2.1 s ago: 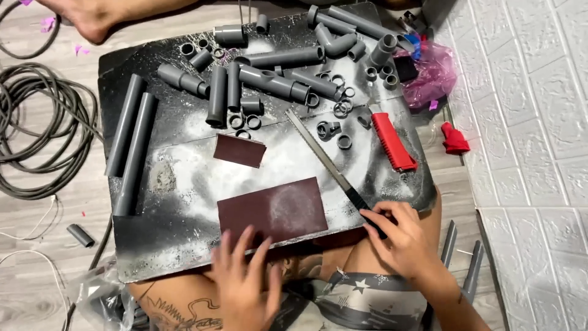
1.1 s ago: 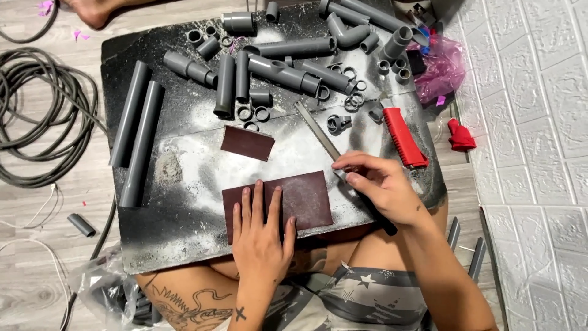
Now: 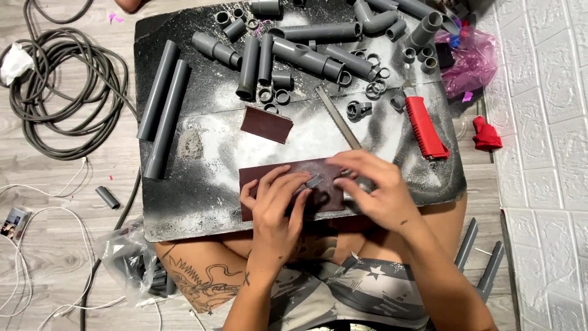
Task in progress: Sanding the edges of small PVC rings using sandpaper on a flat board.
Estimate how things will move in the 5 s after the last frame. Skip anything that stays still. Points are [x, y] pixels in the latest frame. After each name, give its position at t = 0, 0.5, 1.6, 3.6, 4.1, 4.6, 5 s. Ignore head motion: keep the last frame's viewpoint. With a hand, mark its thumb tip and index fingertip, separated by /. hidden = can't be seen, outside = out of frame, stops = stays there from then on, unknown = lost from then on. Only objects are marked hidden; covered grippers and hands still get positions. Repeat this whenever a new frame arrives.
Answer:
small gray PVC ring: [313, 181] [318, 187] [332, 200] hidden hidden hidden [318, 201]
right hand: [334, 180]/[329, 162] [326, 190]/[323, 193] [374, 278]/[339, 275] unknown

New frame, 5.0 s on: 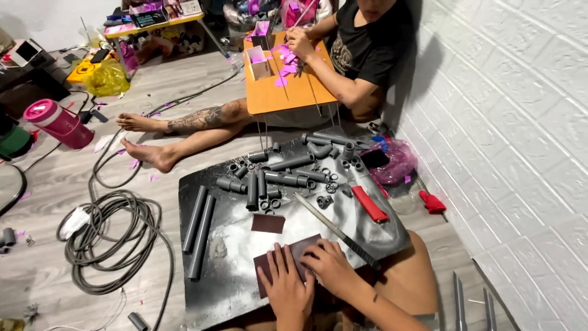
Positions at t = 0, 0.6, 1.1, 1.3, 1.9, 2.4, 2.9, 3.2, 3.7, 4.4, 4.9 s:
small gray PVC ring: [307, 260] [305, 258] [309, 257] [306, 246] [311, 248] [308, 251] [312, 259] [312, 260] [316, 253] [303, 253] [312, 257]
right hand: [311, 270]/[303, 261] [312, 262]/[303, 257] [314, 262]/[307, 258] [311, 251]/[303, 249] [314, 252]/[308, 249] [312, 262]/[305, 252] [316, 267]/[309, 257] [316, 268]/[308, 258] [318, 259]/[312, 250] [315, 262]/[310, 250] [318, 264]/[309, 257]

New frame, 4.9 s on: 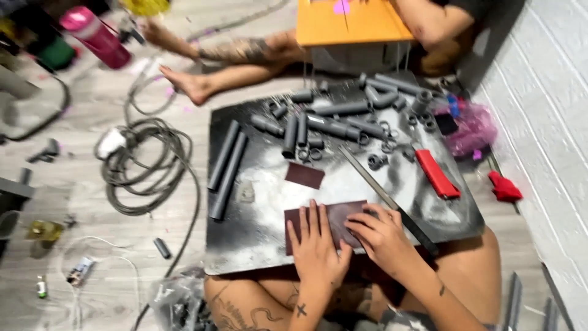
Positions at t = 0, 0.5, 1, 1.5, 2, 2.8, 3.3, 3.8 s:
small gray PVC ring: [353, 226] [353, 222] [350, 225] [346, 229] [353, 224] [351, 217] [339, 208] [342, 212]
left hand: [345, 242]/[321, 206] [344, 239]/[320, 206] [339, 240]/[319, 205] [339, 244]/[318, 208] [341, 237]/[322, 199] [341, 232]/[322, 194] [339, 228]/[319, 197] [340, 221]/[338, 212]
right hand: [357, 236]/[348, 225] [360, 235]/[348, 220] [355, 229]/[343, 221] [355, 237]/[355, 221] [351, 230]/[349, 224] [355, 223]/[344, 216] [343, 217]/[338, 209] [345, 224]/[345, 218]

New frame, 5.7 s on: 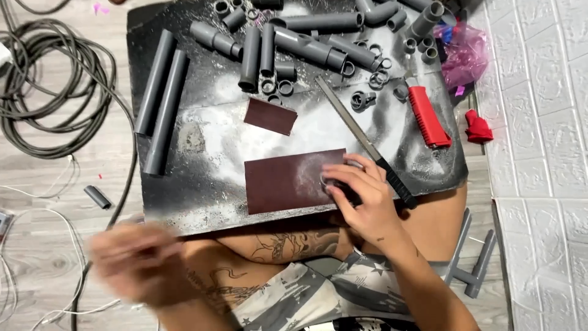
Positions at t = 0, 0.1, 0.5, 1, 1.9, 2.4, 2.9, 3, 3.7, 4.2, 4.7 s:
small gray PVC ring: [328, 180] [324, 176] [325, 178] [325, 177] [327, 185] [321, 175] [314, 164] [320, 172] [311, 192] stops
left hand: [105, 257]/[109, 258] [30, 298]/[46, 306] [30, 326]/outside [307, 199]/[289, 164] [309, 198]/[288, 164] [309, 200]/[288, 164] [310, 199]/[289, 164] [306, 198]/[288, 165] [312, 205]/[307, 194] [301, 206]/[305, 199] [307, 208]/[304, 206]
right hand: [328, 192]/[326, 177] [331, 192]/[324, 168] [336, 189]/[324, 176] [329, 180]/[318, 178] [320, 184]/[320, 183] [315, 177]/[315, 178] [310, 172]/[308, 170] [314, 180]/[313, 177] [319, 203]/[312, 199] [318, 205]/[313, 200] [314, 206]/[309, 199]

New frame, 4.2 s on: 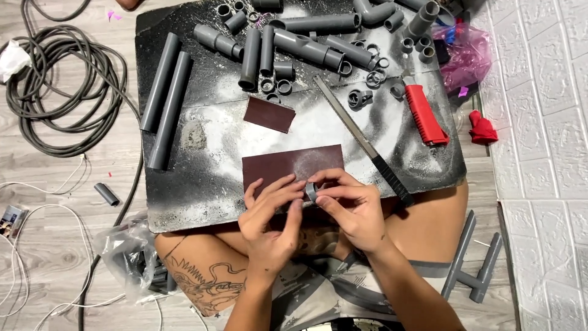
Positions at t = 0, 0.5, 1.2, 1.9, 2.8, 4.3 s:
small gray PVC ring: [311, 191] [309, 190] [326, 183] [326, 181] [327, 182] [331, 179]
left hand: [301, 204]/[305, 196] [307, 206]/[304, 204] [20, 325]/outside [303, 194]/[298, 162] [307, 194]/[294, 157] [307, 195]/[295, 158]
right hand: [319, 203]/[313, 198] [314, 204]/[309, 197] [343, 190]/[341, 183] [325, 188]/[320, 181] [325, 188]/[318, 181] [331, 181]/[320, 174]

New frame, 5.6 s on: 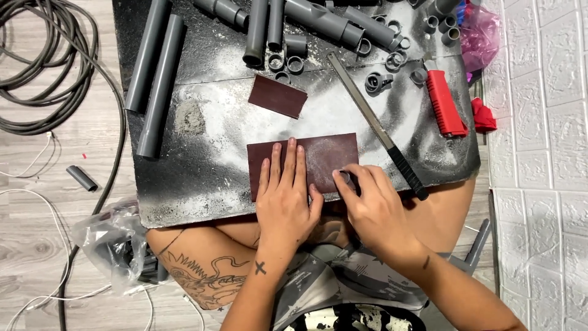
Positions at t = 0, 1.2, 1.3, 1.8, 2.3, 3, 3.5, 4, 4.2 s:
small gray PVC ring: [344, 177] [335, 174] [331, 178] [329, 184] [333, 174] [336, 158] [334, 161] [331, 159] [334, 163]
left hand: [311, 187]/[300, 147] [318, 183]/[314, 150] [326, 186]/[323, 158] [325, 196]/[327, 181] [318, 183]/[315, 163] [320, 172]/[296, 140] stops
right hand: [344, 183]/[332, 168] [338, 177]/[335, 169] [340, 183]/[333, 178] [354, 185]/[340, 175] [338, 185]/[338, 180] [333, 164]/[326, 159] [331, 166]/[324, 161] [328, 164]/[321, 158] [331, 169]/[323, 162]

